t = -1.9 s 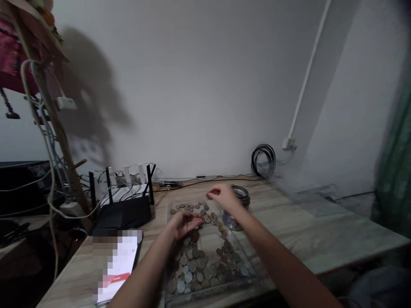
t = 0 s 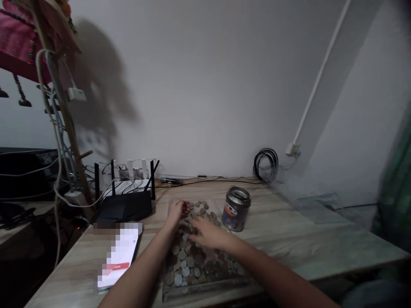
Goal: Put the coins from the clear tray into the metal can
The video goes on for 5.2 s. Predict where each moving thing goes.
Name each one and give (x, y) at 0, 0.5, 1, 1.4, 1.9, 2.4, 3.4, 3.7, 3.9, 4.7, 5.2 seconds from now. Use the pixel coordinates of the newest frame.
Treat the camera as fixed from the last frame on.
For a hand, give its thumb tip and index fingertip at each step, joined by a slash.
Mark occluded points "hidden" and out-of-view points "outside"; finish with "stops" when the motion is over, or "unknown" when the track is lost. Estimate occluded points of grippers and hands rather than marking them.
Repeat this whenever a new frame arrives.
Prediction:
coin: hidden hidden hidden hidden (187, 209) (238, 189) hidden hidden hidden hidden hidden
coin: hidden hidden hidden hidden hidden hidden (202, 199) (239, 183) (239, 191) hidden hidden
left hand: (184, 203)/(188, 202) (188, 205)/(191, 205) (190, 207)/(193, 208) (195, 209)/(199, 213) (193, 208)/(196, 213) (194, 215)/(196, 211) (195, 206)/(197, 207) (190, 213)/(192, 209) (190, 216)/(193, 209) (192, 203)/(200, 209) (195, 207)/(202, 212)
right hand: (194, 232)/(192, 220) (190, 285)/(180, 253) (206, 283)/(199, 281) (208, 266)/(207, 263) (187, 210)/(186, 214) (239, 188)/(238, 188) (203, 200)/(201, 204) (240, 184)/(237, 181) (241, 189)/(239, 190) (197, 220)/(194, 217) (241, 187)/(238, 186)

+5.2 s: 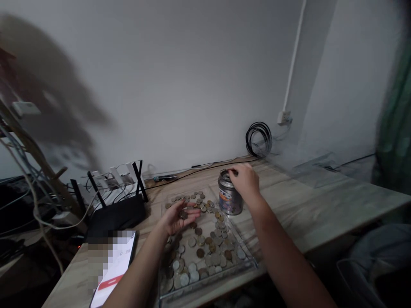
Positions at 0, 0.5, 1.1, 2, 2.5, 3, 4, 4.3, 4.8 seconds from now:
left hand: (186, 201)/(195, 204) (182, 198)/(192, 201) (187, 205)/(195, 206) (180, 194)/(194, 198) (181, 195)/(193, 200) (185, 201)/(191, 205) (195, 216)/(194, 214) (195, 217)/(194, 214) (191, 204)/(199, 214)
right hand: (229, 170)/(226, 170) (201, 192)/(197, 190) (201, 189)/(199, 191) (190, 212)/(186, 212) (230, 172)/(229, 172) (215, 177)/(210, 175) (226, 268)/(218, 259) (230, 263)/(225, 265) (195, 215)/(192, 216)

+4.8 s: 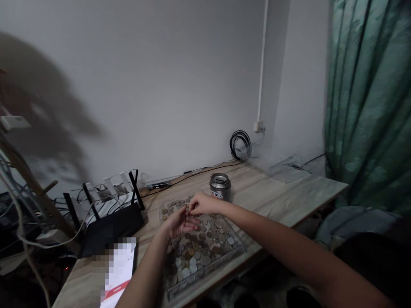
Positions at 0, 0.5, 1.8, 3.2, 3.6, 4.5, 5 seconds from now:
handful of coins: hidden hidden hidden hidden hidden (187, 271) (178, 214)
left hand: (189, 206)/(196, 214) (185, 208)/(186, 209) (199, 266)/(200, 245) (184, 278)/(190, 270) (182, 277)/(186, 268) (187, 269)/(191, 264) (181, 205)/(181, 208)
right hand: (193, 215)/(190, 217) (221, 176)/(220, 177) (219, 259)/(202, 252) (231, 244)/(227, 248) (226, 249)/(225, 247) (210, 239)/(209, 235) (194, 212)/(192, 209)

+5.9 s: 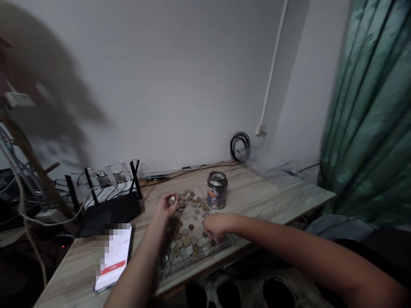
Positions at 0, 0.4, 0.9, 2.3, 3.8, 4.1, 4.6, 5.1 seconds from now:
handful of coins: (171, 201) (171, 200) hidden (183, 209) stops
coin: hidden hidden hidden hidden (187, 193) (216, 173) hidden hidden
right hand: (221, 240)/(219, 240) (203, 219)/(201, 217) (170, 196)/(170, 196) (185, 203)/(183, 203) (189, 192)/(189, 194) (215, 171)/(214, 173) (202, 178)/(199, 178) (189, 191)/(189, 192)

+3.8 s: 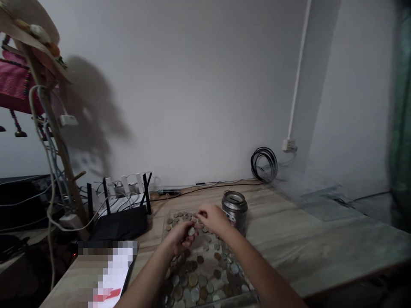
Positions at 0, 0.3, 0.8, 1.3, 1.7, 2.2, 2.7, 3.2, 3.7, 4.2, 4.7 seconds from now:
coin: (196, 214) (231, 193) hidden hidden hidden hidden hidden hidden hidden hidden hidden
coin: hidden hidden hidden (195, 214) (236, 195) hidden hidden hidden hidden hidden hidden
silver coin: hidden hidden hidden hidden hidden (195, 221) (222, 193) hidden hidden hidden hidden
silver coin: hidden hidden hidden hidden hidden hidden hidden (195, 221) (197, 214) (234, 194) hidden
left hand: (195, 222)/(197, 226) (196, 228)/(197, 225) (196, 221)/(198, 220) (193, 218)/(196, 223) (196, 228)/(197, 226) (196, 217)/(198, 225) (193, 229)/(197, 225) (197, 221)/(195, 225) (194, 222)/(197, 223) (195, 225)/(196, 219) (198, 224)/(192, 211)
right hand: (198, 214)/(198, 216) (230, 190)/(229, 192) (213, 198)/(210, 197) (198, 212)/(198, 214) (239, 193)/(238, 195) (215, 199)/(212, 196) (222, 193)/(221, 195) (224, 192)/(221, 189) (202, 213)/(199, 214) (236, 193)/(234, 193) (211, 204)/(206, 204)

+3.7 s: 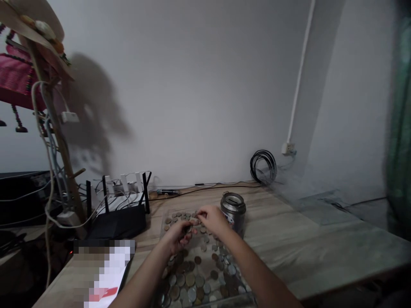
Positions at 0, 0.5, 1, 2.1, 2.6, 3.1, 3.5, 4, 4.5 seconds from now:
handful of coins: (188, 231) (186, 234) (187, 229) (189, 230) (187, 233) (180, 232) hidden hidden hidden
silver coin: (196, 215) (233, 196) hidden hidden hidden hidden hidden hidden hidden
coin: hidden hidden hidden hidden (200, 211) (232, 195) hidden hidden hidden
coin: hidden hidden hidden hidden hidden hidden (185, 231) (232, 196) (229, 195)
left hand: (192, 223)/(195, 223) (193, 226)/(194, 219) (196, 224)/(190, 212) (188, 214)/(198, 223) (188, 213)/(198, 223) (177, 215)/(188, 217) (178, 207)/(195, 210) (181, 212)/(186, 213) (174, 210)/(177, 210)
right hand: (201, 214)/(198, 214) (235, 195)/(233, 195) (210, 205)/(206, 204) (213, 203)/(209, 201) (204, 213)/(202, 213) (232, 194)/(230, 193) (186, 239)/(182, 237) (234, 194)/(232, 193) (233, 196)/(230, 195)

